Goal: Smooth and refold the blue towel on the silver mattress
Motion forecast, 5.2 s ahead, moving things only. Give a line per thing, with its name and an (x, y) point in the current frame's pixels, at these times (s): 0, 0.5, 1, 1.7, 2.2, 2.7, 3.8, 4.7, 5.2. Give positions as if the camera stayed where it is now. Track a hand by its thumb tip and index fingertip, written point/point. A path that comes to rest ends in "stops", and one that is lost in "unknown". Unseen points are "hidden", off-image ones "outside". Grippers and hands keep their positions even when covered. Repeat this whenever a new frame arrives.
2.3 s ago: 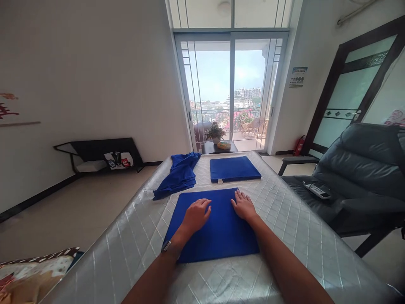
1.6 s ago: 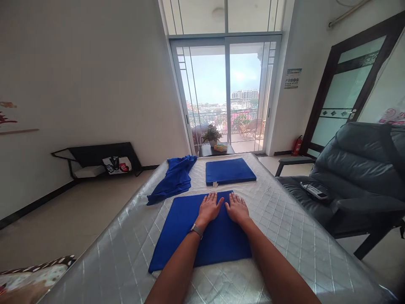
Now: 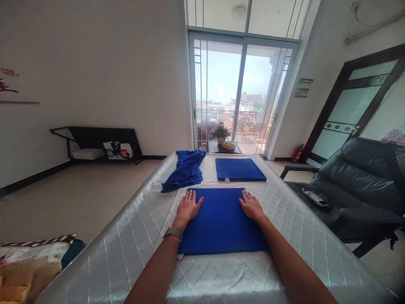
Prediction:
left hand: (203, 198)/(194, 192) (199, 198)/(192, 190) (255, 207)/(253, 198) (220, 207)/(212, 198) (201, 204)/(191, 197) (202, 203)/(192, 196) (251, 218)/(247, 206) (205, 220)/(197, 208) (205, 220)/(198, 208)
right hand: (240, 199)/(243, 191) (239, 206)/(243, 197) (241, 215)/(240, 199) (238, 206)/(243, 196) unknown

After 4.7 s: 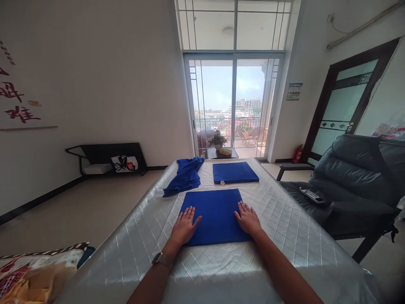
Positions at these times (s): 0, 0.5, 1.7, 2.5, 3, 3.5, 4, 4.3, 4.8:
left hand: (201, 219)/(195, 209) (201, 218)/(195, 209) (240, 232)/(236, 216) (195, 237)/(187, 221) (196, 236)/(188, 221) (196, 238)/(186, 221) (194, 238)/(187, 221) (208, 229)/(197, 215) (237, 213)/(232, 204)
right hand: (235, 212)/(239, 203) (238, 218)/(241, 207) (240, 228)/(242, 215) (240, 227)/(243, 214) (241, 228)/(243, 215) (234, 210)/(237, 201) unknown

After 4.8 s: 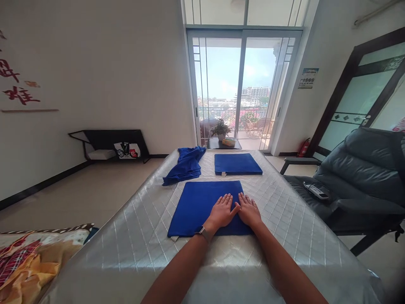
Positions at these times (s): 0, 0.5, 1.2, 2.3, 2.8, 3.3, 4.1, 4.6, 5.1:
left hand: (237, 206)/(233, 197) (198, 198)/(189, 191) (197, 198)/(187, 191) (241, 194)/(239, 189) (213, 191)/(207, 185) (199, 189)/(192, 184) (198, 189)/(191, 184) (244, 192)/(242, 185) (232, 186)/(226, 182)
right hand: (236, 204)/(238, 195) (236, 203)/(239, 194) (234, 197)/(237, 191) (235, 195)/(236, 186) (233, 192)/(237, 186) (234, 193)/(238, 186) unknown

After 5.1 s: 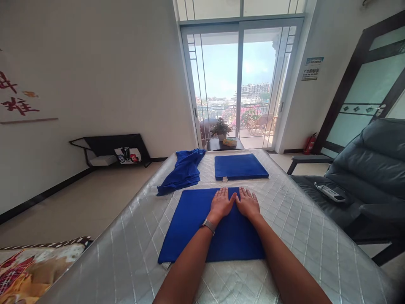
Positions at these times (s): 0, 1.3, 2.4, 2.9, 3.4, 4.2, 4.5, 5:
left hand: (235, 194)/(228, 188) (199, 195)/(191, 189) (199, 195)/(191, 190) (196, 195)/(187, 190) (222, 203)/(218, 193) (215, 202)/(209, 194) (195, 203)/(187, 196) (196, 203)/(187, 196)

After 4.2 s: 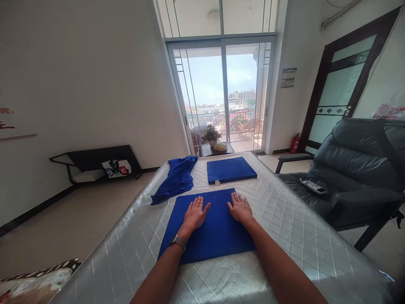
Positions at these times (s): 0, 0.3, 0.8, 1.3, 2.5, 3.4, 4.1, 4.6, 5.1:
left hand: (209, 205)/(202, 198) (189, 208)/(181, 202) (190, 207)/(181, 202) (191, 209)/(181, 203) (204, 215)/(198, 206) (186, 219)/(178, 211) (184, 218)/(176, 209) (239, 222)/(234, 209) (195, 234)/(189, 220)
right hand: (228, 202)/(233, 194) (228, 202)/(233, 194) (229, 202)/(233, 193) (229, 210)/(234, 199) (229, 210)/(234, 199) (229, 210)/(234, 199) (232, 219)/(236, 207) stops

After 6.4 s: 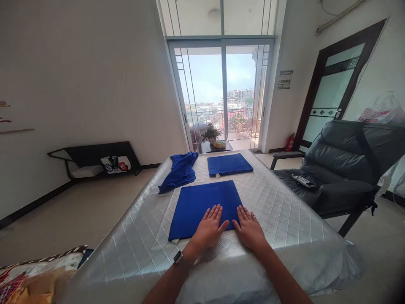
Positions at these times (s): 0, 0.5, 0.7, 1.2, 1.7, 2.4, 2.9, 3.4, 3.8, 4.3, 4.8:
left hand: (227, 222)/(224, 208) (224, 225)/(220, 212) (199, 227)/(193, 214) (191, 229)/(180, 217) (191, 229)/(179, 217) (191, 231)/(179, 218) (194, 231)/(178, 216) (235, 206)/(229, 197) (206, 212)/(199, 202) (194, 214)/(185, 205) (194, 214)/(185, 205)

